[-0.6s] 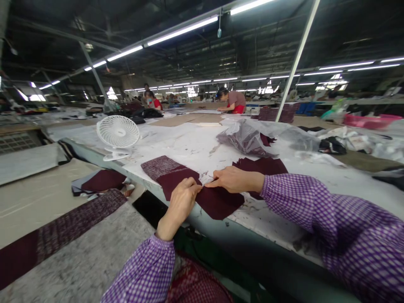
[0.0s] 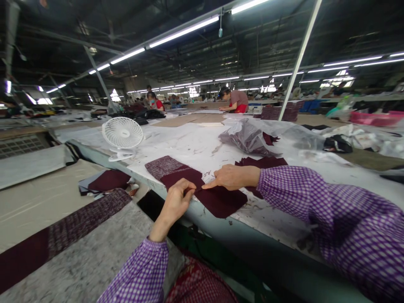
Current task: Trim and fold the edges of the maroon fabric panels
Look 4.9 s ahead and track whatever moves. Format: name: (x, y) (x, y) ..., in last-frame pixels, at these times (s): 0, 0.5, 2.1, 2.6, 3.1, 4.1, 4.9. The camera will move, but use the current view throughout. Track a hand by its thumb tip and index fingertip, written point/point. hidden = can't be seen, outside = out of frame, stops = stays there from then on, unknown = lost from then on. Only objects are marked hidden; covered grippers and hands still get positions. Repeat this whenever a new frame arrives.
maroon fabric panel: (222, 200) (221, 201) (266, 165) stops
maroon fabric panel: (179, 177) (179, 177) (143, 172) (201, 182) (217, 197) (222, 200) (217, 201)
left hand: (193, 189)/(196, 189) (189, 187)/(192, 184) (136, 178)/(131, 181) (202, 190)/(205, 194) (206, 176)/(209, 174) (211, 180)/(216, 182) (196, 188)/(199, 191)
right hand: (223, 180)/(205, 187) (215, 187)/(198, 186) (192, 183)/(190, 179) (204, 183)/(199, 174) (222, 185)/(211, 173) (218, 176)/(213, 179) (222, 184)/(205, 185)

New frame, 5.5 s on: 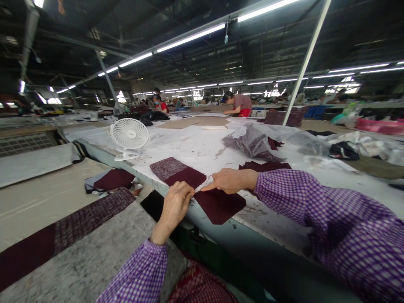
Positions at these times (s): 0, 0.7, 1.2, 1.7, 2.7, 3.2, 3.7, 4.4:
maroon fabric panel: (220, 205) (219, 204) (270, 175) (283, 162) (286, 172) stops
maroon fabric panel: (186, 177) (186, 177) (186, 177) (186, 177) (187, 176) (175, 175) (142, 176) (221, 198)
left hand: (193, 191)/(195, 196) (186, 187)/(189, 184) (197, 182)/(196, 183) (197, 180)/(196, 184) (184, 174)/(186, 178) (169, 172)/(171, 174) (140, 174)/(139, 175) (206, 177)/(204, 173)
right hand: (221, 185)/(201, 190) (214, 188)/(206, 183) (259, 162)/(258, 161) (266, 147)/(266, 148) (264, 146)/(274, 150) (186, 181)/(190, 181) (184, 178)/(186, 179) unknown

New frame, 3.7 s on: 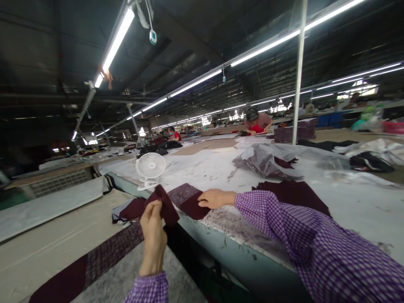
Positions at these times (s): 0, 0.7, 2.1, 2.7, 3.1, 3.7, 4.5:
maroon fabric panel: (164, 205) (231, 225) (236, 226) (233, 227) (235, 228) (233, 227) (227, 216)
left hand: (160, 203)/(160, 203) (220, 202)/(217, 198) (215, 211)/(221, 213) (211, 216)/(215, 218) (204, 220)/(206, 223) (202, 219)/(205, 221) (207, 226)/(209, 218)

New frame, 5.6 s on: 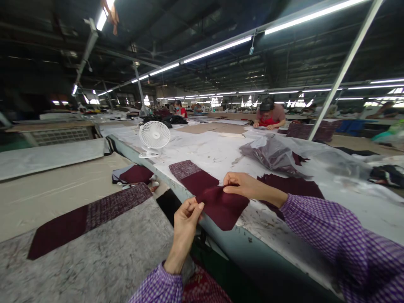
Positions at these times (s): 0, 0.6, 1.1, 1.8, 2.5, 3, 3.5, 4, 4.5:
maroon fabric panel: (222, 206) (217, 219) (202, 208) (226, 236) (221, 233) (238, 266) (237, 254) (232, 255) (237, 259)
left hand: (203, 202)/(202, 205) (193, 203)/(196, 202) (180, 215)/(190, 210) (205, 209)/(203, 216) (210, 221)/(214, 228) (212, 224)/(210, 237) (211, 220)/(212, 230) (209, 226)/(208, 240) (214, 221)/(209, 231)
right hand: (224, 190)/(226, 188) (220, 196)/(221, 198) (223, 193)/(218, 202) (214, 209)/(208, 212) (214, 217)/(217, 220) (222, 192)/(221, 198) (214, 219)/(216, 221) (214, 219)/(220, 222) (213, 207)/(212, 211)

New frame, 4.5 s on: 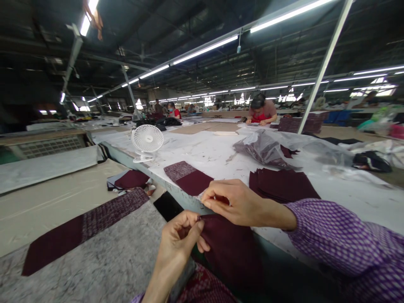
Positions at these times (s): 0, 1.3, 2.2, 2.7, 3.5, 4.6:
maroon fabric panel: (231, 252) (221, 265) (225, 253) (236, 256) (212, 243) (200, 230)
left hand: (207, 218)/(203, 228) (207, 224)/(199, 235) (206, 222)/(203, 235) (202, 221)/(201, 228) (199, 228)/(197, 223) (189, 225)/(192, 225)
right hand: (206, 204)/(205, 208) (207, 217)/(211, 219) (209, 217)/(210, 221) (207, 214)/(198, 217) (207, 217)/(205, 228) (204, 228)/(202, 235)

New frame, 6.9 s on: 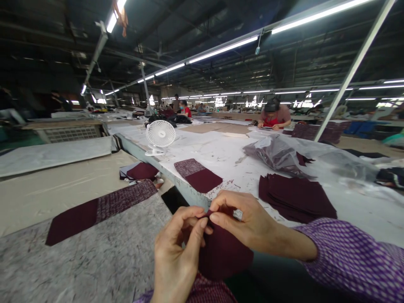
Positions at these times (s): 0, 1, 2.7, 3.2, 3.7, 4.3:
maroon fabric panel: (223, 253) (225, 252) (225, 237) (295, 199) stops
maroon fabric panel: (204, 180) (204, 180) (204, 180) (204, 180) (205, 175) (177, 164)
left hand: (207, 219)/(204, 212) (206, 223)/(208, 233) (184, 213)/(191, 233) (210, 189)/(210, 187) (199, 178)/(200, 180) (171, 171)/(171, 171)
right hand: (212, 215)/(213, 218) (209, 223)/(212, 221) (225, 199)/(221, 201) (302, 172)/(304, 174) (232, 165)/(225, 167) (198, 178)/(201, 175)

